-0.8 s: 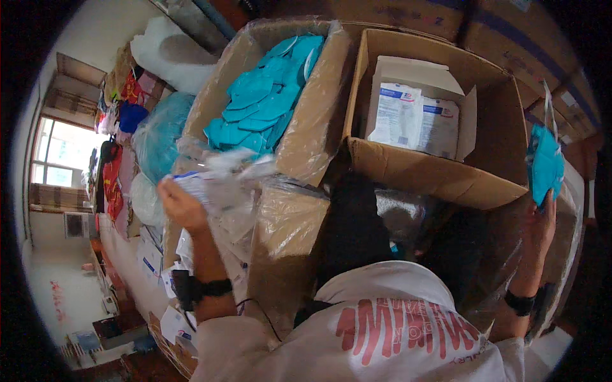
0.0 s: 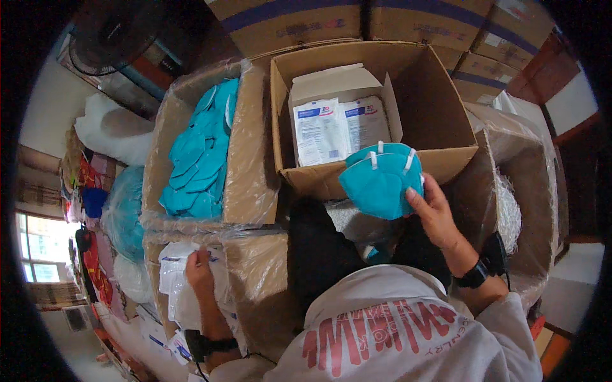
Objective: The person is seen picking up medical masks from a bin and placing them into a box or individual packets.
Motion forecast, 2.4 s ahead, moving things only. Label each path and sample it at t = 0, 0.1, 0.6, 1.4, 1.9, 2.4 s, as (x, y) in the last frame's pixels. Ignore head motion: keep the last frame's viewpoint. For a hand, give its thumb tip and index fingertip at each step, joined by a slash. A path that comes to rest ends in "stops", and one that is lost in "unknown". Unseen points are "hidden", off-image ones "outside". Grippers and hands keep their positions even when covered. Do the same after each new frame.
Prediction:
teal folded mask: (381, 187) (373, 195) (399, 195) (409, 205) (412, 215) (405, 215)
teal folded mask: (377, 151) (369, 157) (382, 167) (402, 182) (362, 183) (384, 184)
left hand: (210, 252)/(216, 254) (265, 245)/(271, 241) (395, 207)/(390, 179) (405, 210)/(397, 201) (348, 173)/(350, 187) (371, 182)/(378, 162)
right hand: (411, 191)/(405, 178) (404, 199)/(398, 187) (407, 216)/(394, 209) (398, 239)/(394, 234) (438, 218)/(434, 208) (421, 208)/(421, 205)

